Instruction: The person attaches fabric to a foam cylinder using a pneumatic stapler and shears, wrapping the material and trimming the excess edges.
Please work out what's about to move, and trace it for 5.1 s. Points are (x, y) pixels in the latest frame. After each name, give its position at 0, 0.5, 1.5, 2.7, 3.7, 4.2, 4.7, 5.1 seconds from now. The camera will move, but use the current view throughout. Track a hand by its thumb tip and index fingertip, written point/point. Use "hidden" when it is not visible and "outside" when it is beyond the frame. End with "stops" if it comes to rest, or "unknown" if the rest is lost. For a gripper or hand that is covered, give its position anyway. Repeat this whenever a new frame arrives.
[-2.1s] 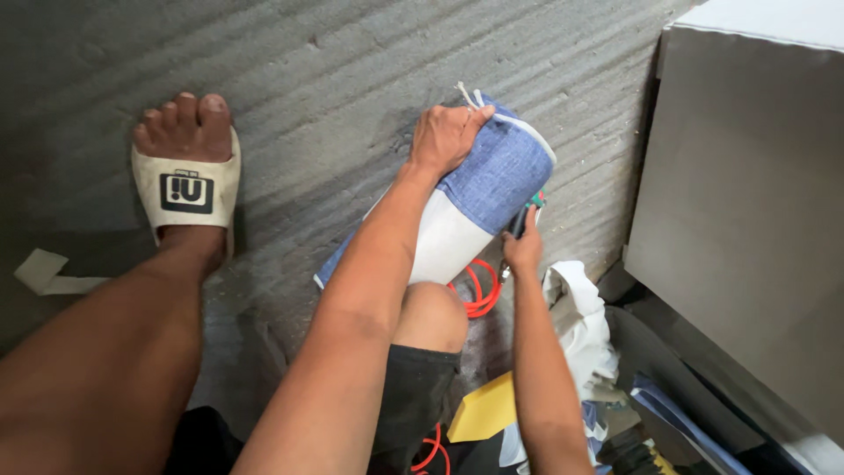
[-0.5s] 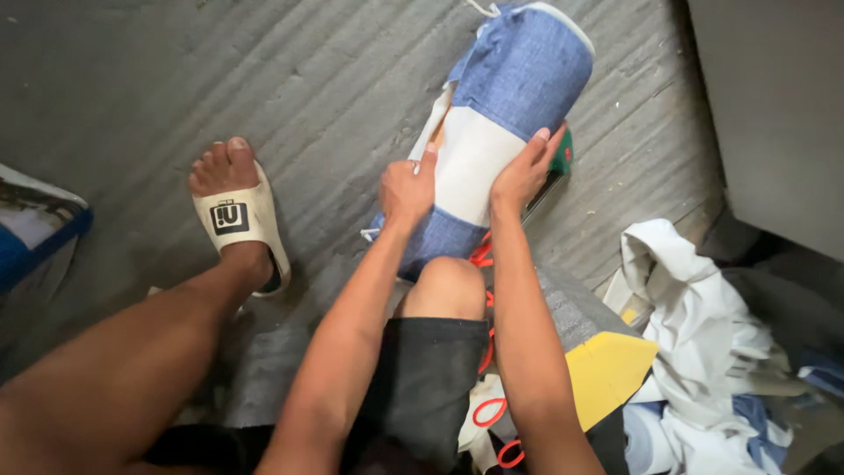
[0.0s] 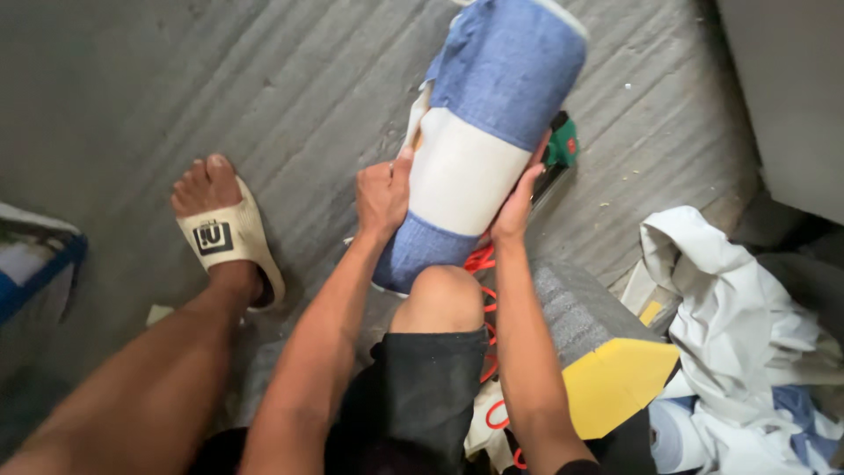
blue and white fabric-covered cylinder: (475, 148) (487, 149) (505, 153) (492, 153) (504, 164) (501, 157) (506, 168) (497, 171)
green pneumatic stapler: (557, 152) (557, 152) (587, 170) (435, 221) (573, 222) stops
left hand: (408, 149)/(402, 180) (414, 135)/(407, 172) (435, 151)/(432, 175) (421, 140)/(424, 154) (466, 139)/(442, 171) (456, 130)/(443, 163) (444, 132)/(431, 159) (462, 141)/(445, 170)
right hand: (540, 167)/(542, 134) (529, 187)/(545, 154) (551, 179)/(561, 165) (440, 245)/(467, 241) (547, 204)/(568, 185) (556, 176)/(582, 147) (446, 136)/(455, 99) (566, 219)/(599, 207)

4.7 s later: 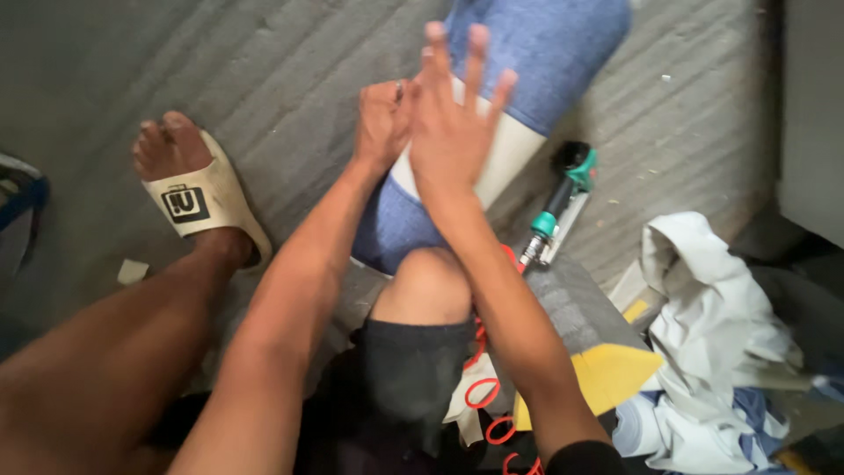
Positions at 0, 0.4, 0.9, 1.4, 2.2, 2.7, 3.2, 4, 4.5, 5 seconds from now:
blue and white fabric-covered cylinder: (491, 132) (480, 135) (470, 141) (457, 154) (464, 139) (461, 116) (458, 118) (465, 123) (464, 105) (462, 103)
green pneumatic stapler: (562, 198) (562, 198) (617, 167) (344, 130) (282, 168) (429, 98) (484, 113) (286, 182) outside outside
left hand: (422, 84)/(407, 116) (442, 96)/(423, 129) (449, 99)/(436, 126) (437, 99)/(432, 121) (451, 94)/(437, 108) (425, 115)/(414, 133) (398, 149)/(393, 174) (392, 143)/(387, 164) (389, 149)/(389, 148) (396, 141)/(381, 147)
right hand: (424, 89)/(436, 43) (552, 193)/(588, 182) (621, 156)/(615, 185) (403, 138)/(460, 127) (387, 174)/(431, 161) (511, 94)/(587, 45) (534, 91)/(626, 55) (514, 129)/(545, 115) (339, 172)/(411, 196) (325, 193)/(390, 204)

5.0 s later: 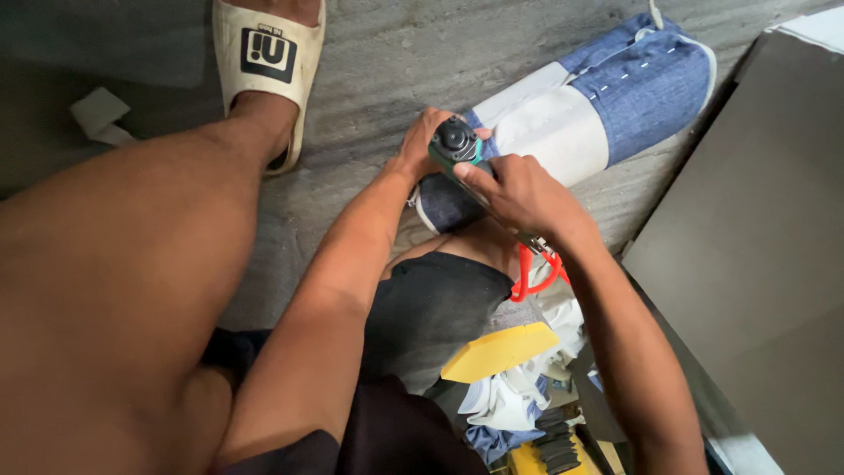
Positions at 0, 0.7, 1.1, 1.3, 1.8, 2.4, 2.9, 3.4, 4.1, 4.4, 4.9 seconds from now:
blue and white fabric-covered cylinder: (551, 127) (558, 146) (549, 144) (530, 132) (446, 321) (525, 284) (471, 287) (421, 290) (457, 386) (468, 382) (468, 382)
green pneumatic stapler: (462, 154) (455, 169) (681, 319) (584, 408) outside (455, 451) stops
left hand: (479, 139)/(456, 140) (491, 149)/(454, 149) (486, 143)/(457, 148) (458, 156)/(440, 143) (398, 366)/(397, 330) (406, 409)/(416, 380) (392, 409)/(399, 378) (331, 412)/(342, 364) outside outside outside
right hand: (461, 169)/(499, 194) (458, 176)/(493, 207) (693, 333)/(642, 331) (612, 417)/(584, 404) outside outside outside outside outside outside outside

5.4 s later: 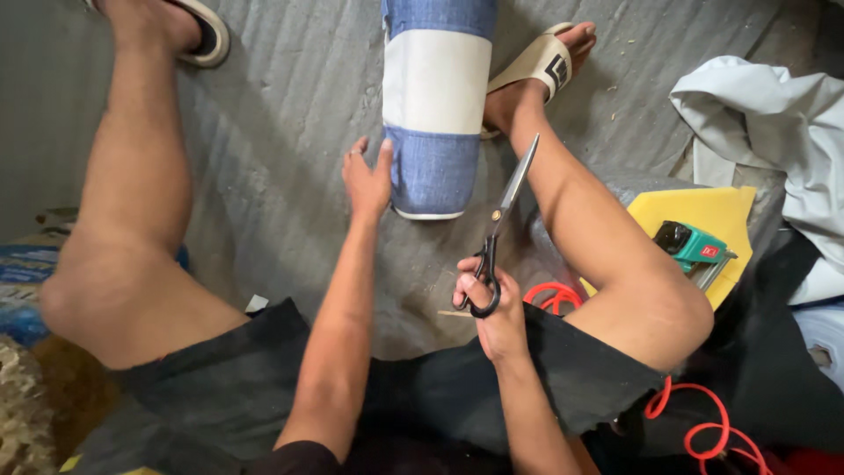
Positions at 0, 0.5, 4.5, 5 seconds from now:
blue and white fabric-covered cylinder: (437, 84) (430, 92) (396, 95) (407, 98)
left hand: (399, 145)/(370, 138) (408, 155)/(403, 152) (472, 152)/(481, 108) (484, 130)/(494, 105)

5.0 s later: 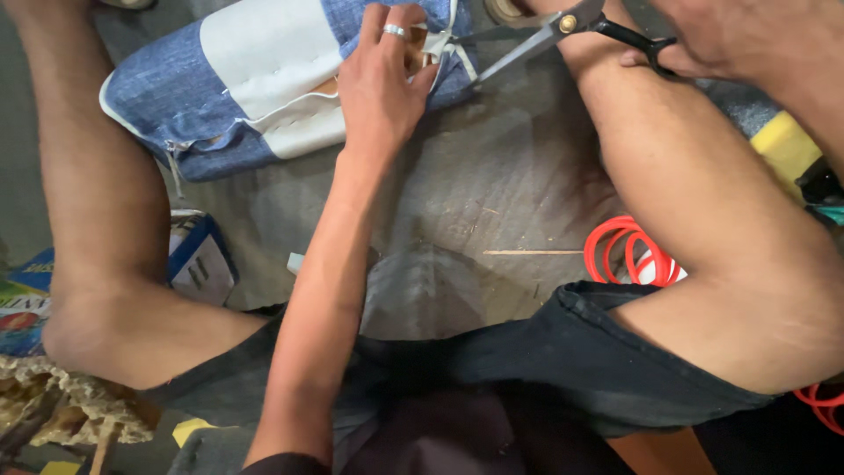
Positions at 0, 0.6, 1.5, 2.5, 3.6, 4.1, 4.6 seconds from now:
blue and white fabric-covered cylinder: (283, 71) (274, 75) (261, 87) (285, 99) (264, 112) (248, 136) (249, 166)
black-handled shears: hidden (558, 10) (496, 15) (509, 27) outside outside (542, 52)
left hand: (426, 55)/(417, 15) (414, 59)/(405, 1) (395, 63)/(387, 54) (391, 107)/(382, 100) (378, 104)/(358, 103) (362, 107)/(354, 106) (381, 107)/(372, 109)

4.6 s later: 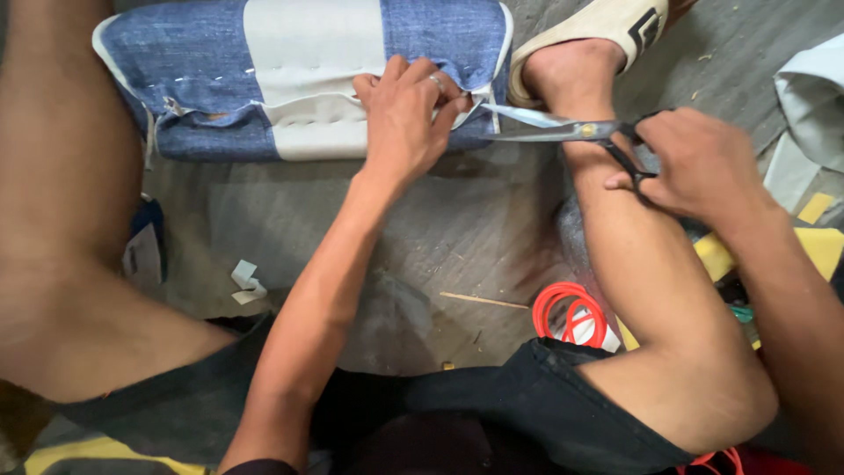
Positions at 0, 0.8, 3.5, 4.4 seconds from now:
blue and white fabric-covered cylinder: (314, 77) (319, 78) (345, 97) hidden
black-handled shears: (593, 131) (512, 103) (422, 109) (359, 104)
left hand: (464, 99)/(457, 96) (462, 100)/(459, 100) (500, 39)/(492, 37) unknown
right hand: (608, 180)/(648, 142) (539, 141)/(575, 104) (483, 124)/(493, 91) (404, 139)/(436, 110)

